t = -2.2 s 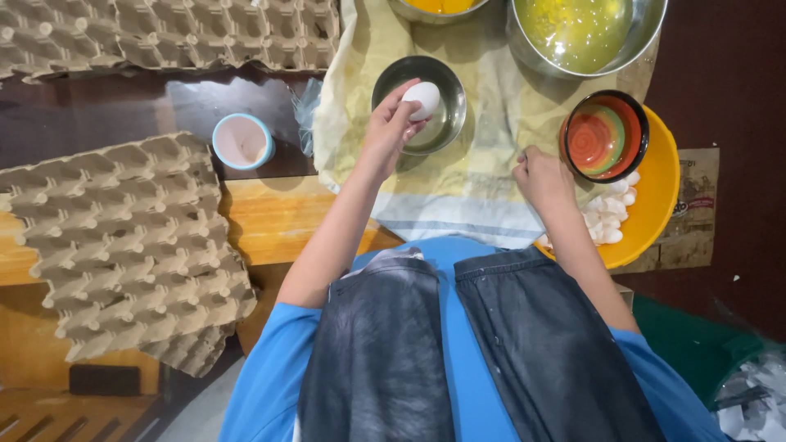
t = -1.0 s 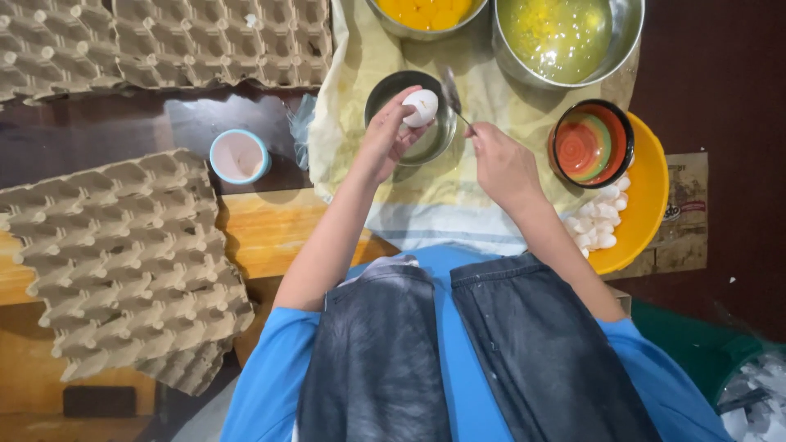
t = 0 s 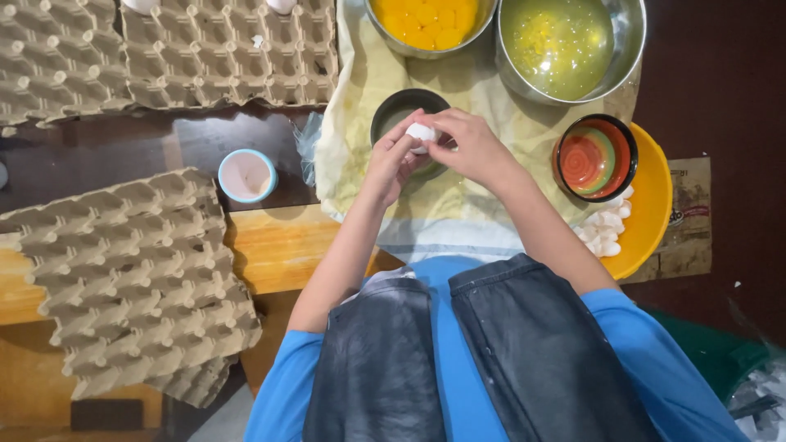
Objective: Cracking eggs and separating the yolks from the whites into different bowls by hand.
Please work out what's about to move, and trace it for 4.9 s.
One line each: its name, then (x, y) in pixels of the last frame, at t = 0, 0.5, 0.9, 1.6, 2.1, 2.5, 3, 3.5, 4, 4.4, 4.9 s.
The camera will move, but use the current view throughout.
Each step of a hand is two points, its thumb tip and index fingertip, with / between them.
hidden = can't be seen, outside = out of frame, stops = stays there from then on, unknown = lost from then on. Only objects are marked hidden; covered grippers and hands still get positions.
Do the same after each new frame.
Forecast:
small eggshell cap: hidden hidden hidden hidden hidden hidden (439, 119) (453, 124) (456, 135) (494, 139) (588, 144)
left hand: (422, 142)/(421, 113) (421, 142)/(421, 114) (422, 140)/(420, 111) (423, 142)/(421, 110) (425, 141)/(422, 107) (423, 139)/(421, 105) (411, 133)/(411, 98) stops
right hand: (426, 145)/(422, 124) (423, 143)/(420, 128) (421, 145)/(427, 137) (426, 143)/(431, 136) (429, 143)/(429, 132) (433, 138)/(429, 132) (435, 128)/(430, 103) (448, 128)/(447, 108) (451, 139)/(447, 119) (494, 146)/(492, 124) (585, 149)/(595, 131)

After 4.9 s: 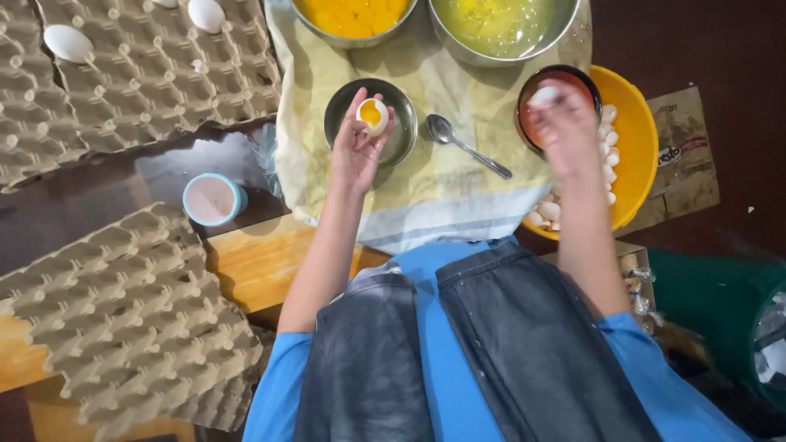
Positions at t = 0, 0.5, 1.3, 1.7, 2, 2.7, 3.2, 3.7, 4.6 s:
white egg: (372, 115) (373, 114) (372, 115) (373, 113) (374, 116) (366, 132) (374, 111) (396, 48) (404, 60)
small eggshell cap: (544, 97) (633, 106) hidden hidden hidden hidden hidden hidden hidden
egg yolk: (370, 113) (371, 112) (371, 114) (373, 110) (375, 114) (370, 125) (367, 132) (370, 126) (372, 120)
left hand: (366, 121)/(363, 90) (367, 118)/(365, 89) (367, 126)/(363, 92) (371, 126)/(365, 89) (372, 129)/(367, 94) (360, 99)/(372, 86) (361, 104)/(377, 101) (364, 101)/(367, 99) (364, 95)/(371, 91)
right hand: (543, 103)/(549, 82) (628, 113)/(649, 99) (496, 99)/(490, 101) (384, 132)/(381, 126) (382, 136)/(386, 134) (382, 125)/(377, 131) (385, 111)/(387, 124) (407, 56)/(379, 62) (410, 71)/(416, 87)

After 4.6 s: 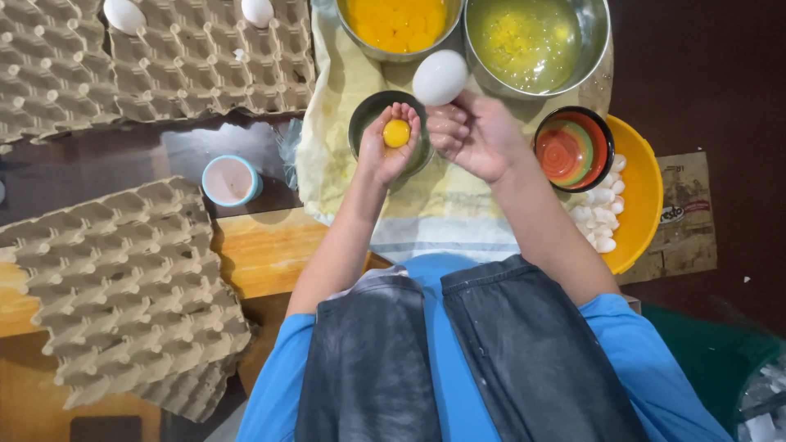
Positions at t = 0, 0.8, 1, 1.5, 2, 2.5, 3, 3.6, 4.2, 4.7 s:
white egg: (440, 77) (448, 110) (586, 106) (700, 211) hidden hidden hidden hidden hidden hidden
egg yolk: (395, 133) (394, 137) (390, 137) (390, 133) (390, 134) (398, 137) (405, 128) (409, 125) (411, 125) (420, 123)
left hand: (391, 109)/(399, 105) (387, 114)/(395, 110) (386, 112)/(389, 111) (387, 109)/(389, 108) (387, 112)/(395, 108) (375, 111)/(398, 99) (363, 120)/(384, 102) (358, 129)/(378, 111) (353, 134)/(371, 116) (356, 138)/(372, 121)
right hand: (444, 88)/(447, 103) (471, 119)/(461, 120) (587, 130)/(585, 131) (704, 219)/(699, 219) (646, 144)/(639, 123) (432, 99)/(410, 92) (424, 106)/(402, 98) (424, 107)/(406, 99) (427, 109)/(409, 99) (434, 106)/(416, 96)

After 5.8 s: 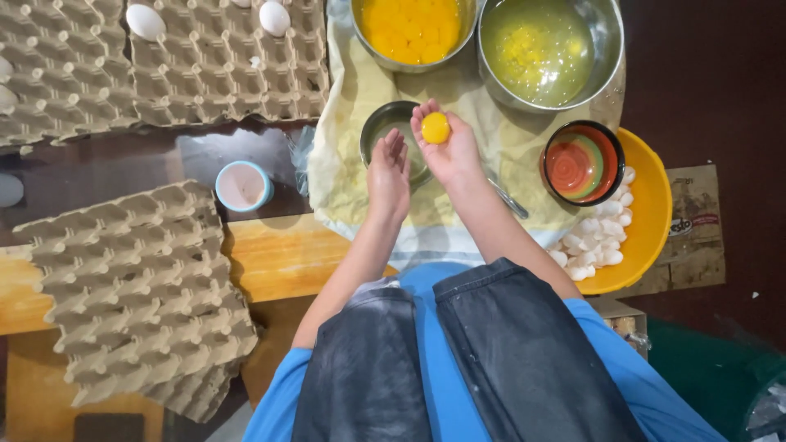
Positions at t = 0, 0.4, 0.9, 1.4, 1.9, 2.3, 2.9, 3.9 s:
egg yolk: (435, 128) (436, 129) (435, 127) (414, 141) (396, 146) (393, 140) (391, 143) (424, 134)
left hand: (380, 141)/(393, 129) (381, 132)/(394, 119) (374, 119)/(396, 106) (397, 124)/(412, 120) (386, 124)/(407, 109) (377, 115)/(400, 99) (371, 118)/(392, 96) (351, 124)/(378, 104)
right hand: (448, 113)/(431, 102) (450, 114)/(432, 103) (450, 109)/(431, 100) (448, 102)/(427, 99) (468, 112)/(453, 106) (446, 128)/(427, 120) (470, 116)/(439, 106) (435, 108)/(418, 103)

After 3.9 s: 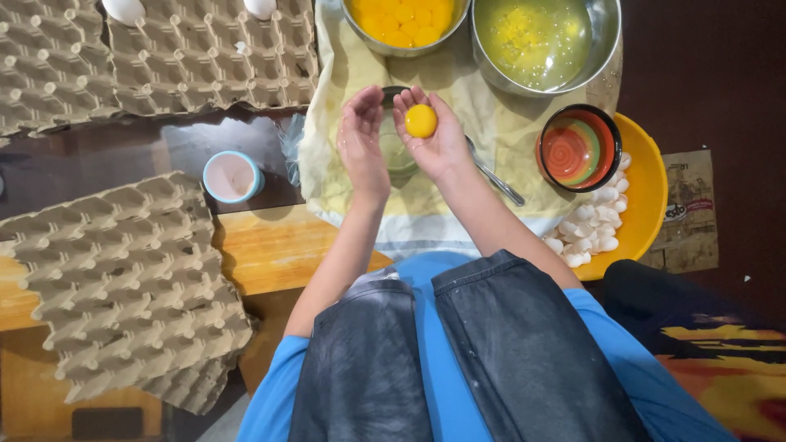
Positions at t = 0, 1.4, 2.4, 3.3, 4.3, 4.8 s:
egg yolk: (420, 120) (430, 120) (432, 131) (419, 124) (391, 125) (410, 138)
left hand: (344, 110)/(372, 88) (405, 121)/(404, 140) (386, 161)/(396, 131) (389, 116)/(400, 122) (379, 104)/(402, 91) (377, 103)/(399, 89)
right hand: (431, 93)/(413, 88) (440, 93)/(425, 85) (440, 110)/(426, 102) (427, 96)/(408, 91) (432, 114)/(421, 106) (424, 116)/(408, 117)

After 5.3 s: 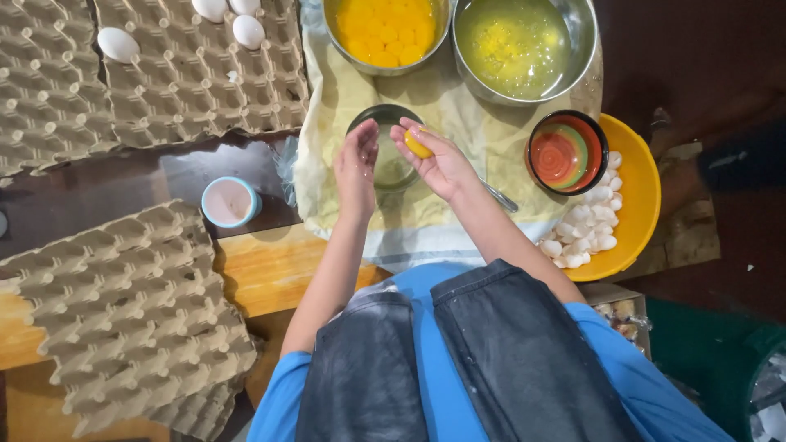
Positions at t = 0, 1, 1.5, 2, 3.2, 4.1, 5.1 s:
egg yolk: (418, 144) (405, 128) (410, 132) (423, 90) (411, 3) (406, 12) hidden
left hand: (352, 133)/(370, 120) (369, 141)/(386, 133) (373, 134)/(388, 137) (368, 138)/(395, 132) (392, 151)/(411, 146) (382, 148)/(400, 143) (385, 148)/(402, 142)
right hand: (412, 131)/(404, 120) (398, 115)/(391, 105) (401, 125)/(391, 116) (413, 82)/(403, 74) (405, 0)/(399, 3) outside (385, 2)/(386, 10)

